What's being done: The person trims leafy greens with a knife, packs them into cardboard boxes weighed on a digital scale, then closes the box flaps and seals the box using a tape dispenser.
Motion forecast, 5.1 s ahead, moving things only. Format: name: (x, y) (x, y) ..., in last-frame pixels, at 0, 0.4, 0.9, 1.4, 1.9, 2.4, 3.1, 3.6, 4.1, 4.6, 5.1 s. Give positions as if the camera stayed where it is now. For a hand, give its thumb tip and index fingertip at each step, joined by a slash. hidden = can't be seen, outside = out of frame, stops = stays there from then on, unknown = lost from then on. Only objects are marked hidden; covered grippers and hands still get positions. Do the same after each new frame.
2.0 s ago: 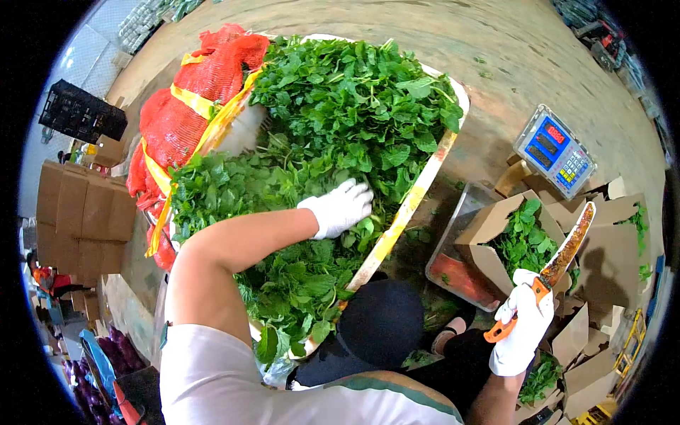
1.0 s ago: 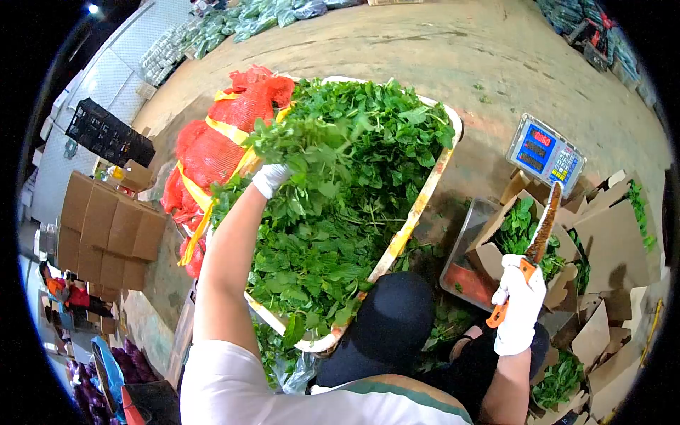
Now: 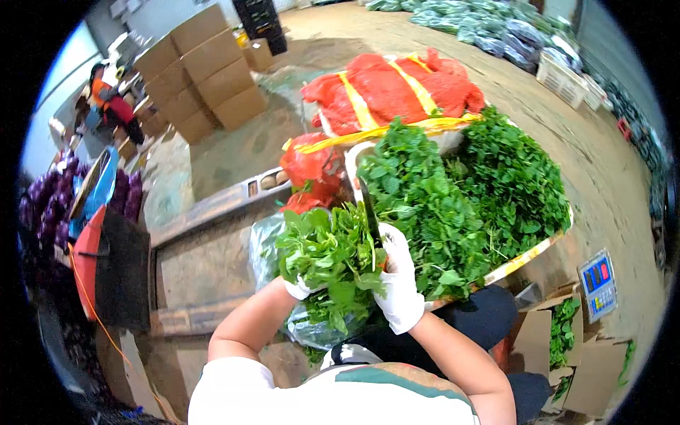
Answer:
orange-handled knife: (374, 228) (333, 256) hidden hidden hidden hidden (374, 268) (589, 359) (587, 406) (585, 403) (589, 391)
bunch of leafy greens: (331, 260) (312, 287) (301, 301) (309, 306) (300, 315) (290, 310) (303, 263) (563, 285) (568, 331) (565, 342) (553, 334)
left hand: (343, 249)/(353, 223) (327, 290)/(337, 271) (313, 291)/(303, 291) (323, 296)/(323, 288) (306, 300)/(314, 295) (299, 296)/(306, 292) (297, 249)/(304, 244) (589, 267)/(593, 268) (561, 350)/(578, 352) (556, 346)/(575, 348) (537, 346)/(563, 337)
right hand: (365, 258)/(370, 230) (334, 286)/(337, 255) (336, 304)/(342, 300) (341, 293)/(344, 295) (348, 294)/(355, 293) (362, 304)/(368, 302) (368, 280)/(378, 281) (583, 351)/(581, 353) (585, 398)/(586, 396) (583, 395)/(584, 391) (587, 382)/(588, 381)

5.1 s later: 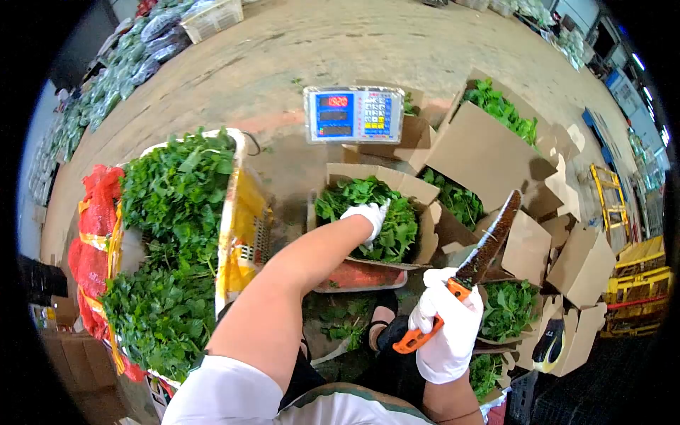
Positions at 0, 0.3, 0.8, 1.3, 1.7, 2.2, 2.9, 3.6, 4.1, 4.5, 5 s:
orange-handled knife: (463, 280) (444, 290) (413, 288) (373, 266) (345, 256) (333, 261) (333, 261) (319, 267) (189, 272) (109, 353) outside
bunch of leafy greens: hidden hidden hidden hidden (192, 277) (190, 280) (197, 288) (161, 241) (163, 238) (105, 354) outside
left hand: (368, 248)/(385, 198) (347, 230)/(373, 207) (154, 235)/(158, 233) (205, 276)/(215, 252) (225, 281)/(226, 263) (213, 288)/(215, 279) (218, 297)/(225, 267) (153, 252)/(155, 240) (145, 264)/(149, 241) (125, 401)/(87, 346) outside
right hand: (438, 282)/(436, 276) (418, 294)/(419, 285) (391, 290)/(391, 282) (360, 266)/(357, 261) (335, 257)/(331, 252) (323, 263)/(322, 259) (319, 263)/(318, 257) (304, 275)/(304, 268) (170, 299)/(182, 269) (112, 372)/(99, 351) outside

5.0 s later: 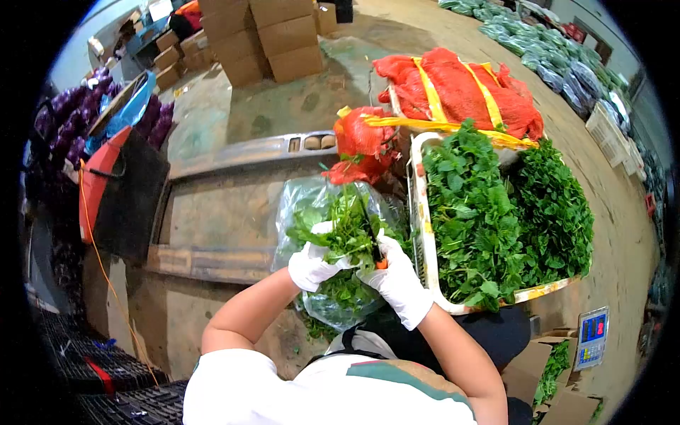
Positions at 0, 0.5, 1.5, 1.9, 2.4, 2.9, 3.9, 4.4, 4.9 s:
orange-handled knife: (376, 246) (382, 252) (371, 277) (396, 270) (391, 275) (521, 325) (564, 419) outside outside
bunch of leafy greens: (340, 236) (340, 274) (331, 276) (322, 261) (304, 240) (511, 256) (564, 374) (579, 388) (579, 388)
left hand: (360, 259)/(362, 236) (358, 269)/(365, 257) (352, 262)/(353, 265) (357, 275)/(357, 262) (335, 254)/(341, 232) (529, 280)/(543, 274) (534, 392)/(559, 390) (623, 364)/(621, 365) (571, 379)/(574, 381)
right hand: (357, 272)/(364, 241) (366, 265)/(370, 260) (372, 282)/(375, 281) (387, 264)/(392, 271) (383, 273)/(386, 279) (523, 308)/(515, 314) (563, 411)/(566, 409) outside/(568, 424) (572, 421)/(571, 420)

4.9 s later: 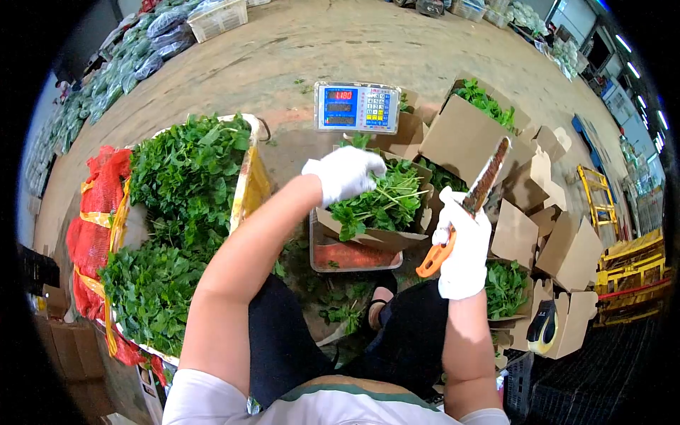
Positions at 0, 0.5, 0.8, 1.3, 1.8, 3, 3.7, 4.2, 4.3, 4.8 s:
orange-handled knife: (465, 212) (434, 173) (450, 175) (448, 178) (445, 178) (401, 183) (449, 186) (385, 204) (379, 208) (384, 216)
bunch of leafy greens: (374, 197) (368, 174) (376, 174) (300, 119) (366, 171) (370, 168) (205, 118) (127, 162) (124, 169) (114, 199)
left hand: (370, 184)/(381, 173) (386, 203)/(391, 182) (374, 179)/(383, 170) (293, 126)/(309, 114) (388, 176)/(393, 174) (381, 190)/(387, 162) (192, 104)/(194, 96) (127, 147)/(125, 134) (121, 157)/(119, 143) (106, 188)/(103, 174)
right hand: (448, 198)/(447, 197) (416, 170)/(415, 165) (433, 171)/(433, 163) (433, 172)/(431, 164) (429, 174)/(428, 167) (388, 186)/(386, 176) (439, 186)/(434, 176) (381, 212)/(384, 210) (379, 217)/(382, 217) (382, 232)/(386, 224)

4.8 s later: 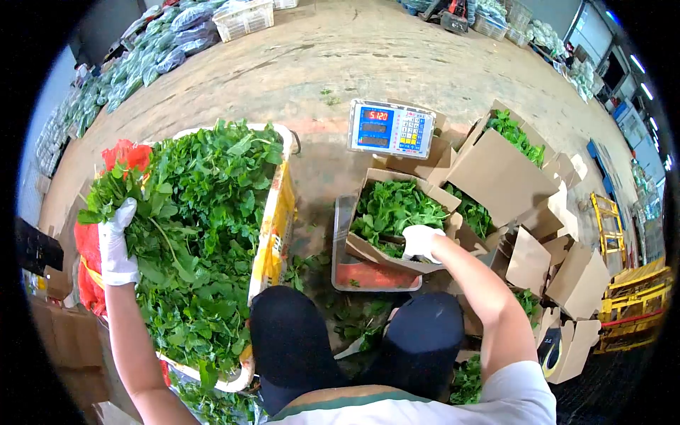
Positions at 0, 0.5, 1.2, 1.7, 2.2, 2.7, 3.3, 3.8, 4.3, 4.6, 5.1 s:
orange-handled knife: (412, 242) (496, 301) (573, 359) (569, 331) (585, 267) (610, 281) hidden (593, 295) (536, 339) (588, 307) (593, 164)
bunch of leafy greens: (138, 210) (89, 244) (137, 210) (173, 190) (193, 167) (270, 156) (270, 198) (205, 356) (367, 367) (330, 383) (263, 228)
open cardboard box: (578, 279) (578, 279) (578, 279) (578, 279) (580, 284) (574, 275) (601, 253) (431, 313) (391, 355) (400, 316) (373, 144)
left hand: (129, 198)/(125, 179) (79, 232)/(75, 220) (124, 216)/(117, 203) (129, 179)/(116, 164) (176, 151)/(165, 140) (269, 145)/(256, 117) (274, 172)/(266, 128) (144, 346)/(100, 257) (395, 382)/(431, 329) outside/(418, 386) (314, 235)/(327, 224)
right hand: (409, 258)/(413, 250) (405, 228)/(406, 205) (573, 345)/(569, 351) (567, 323)/(563, 326) (586, 254)/(591, 244) (590, 250)/(589, 253) unknown

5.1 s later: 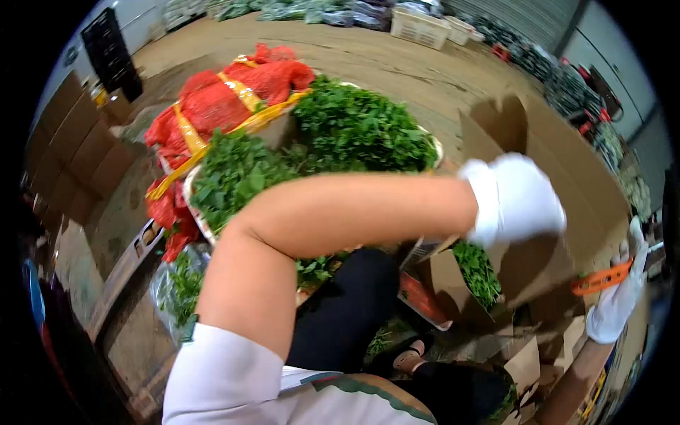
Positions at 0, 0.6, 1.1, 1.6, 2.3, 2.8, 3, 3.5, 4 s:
orange-handled knife: (622, 272) (532, 317) (543, 313) (547, 309) (510, 310) (503, 270) (494, 270) (481, 228) (484, 236)
bunch of leafy greens: (481, 201) (502, 71) (486, 104) (450, 191) hidden hidden hidden hidden hidden
open cardboard box: (537, 202) (521, 102) (492, 114) (451, 189) (443, 196) stops
left hand: (531, 220)/(538, 219) (501, 106)/(510, 112) (481, 126)/(483, 130) (454, 171)/(451, 169) (486, 340)/(484, 325) (480, 293)/(480, 287) (472, 299)/(474, 289) (455, 250)/(458, 260) (455, 252)/(460, 257)
right hand: (637, 251)/(632, 231) (545, 302)/(538, 301) (555, 303)/(544, 305) (555, 299)/(544, 301) (527, 287)/(520, 275) (471, 275)/(461, 268) (464, 266)/(458, 265) (469, 257)/(469, 257) (470, 262)/(469, 268)

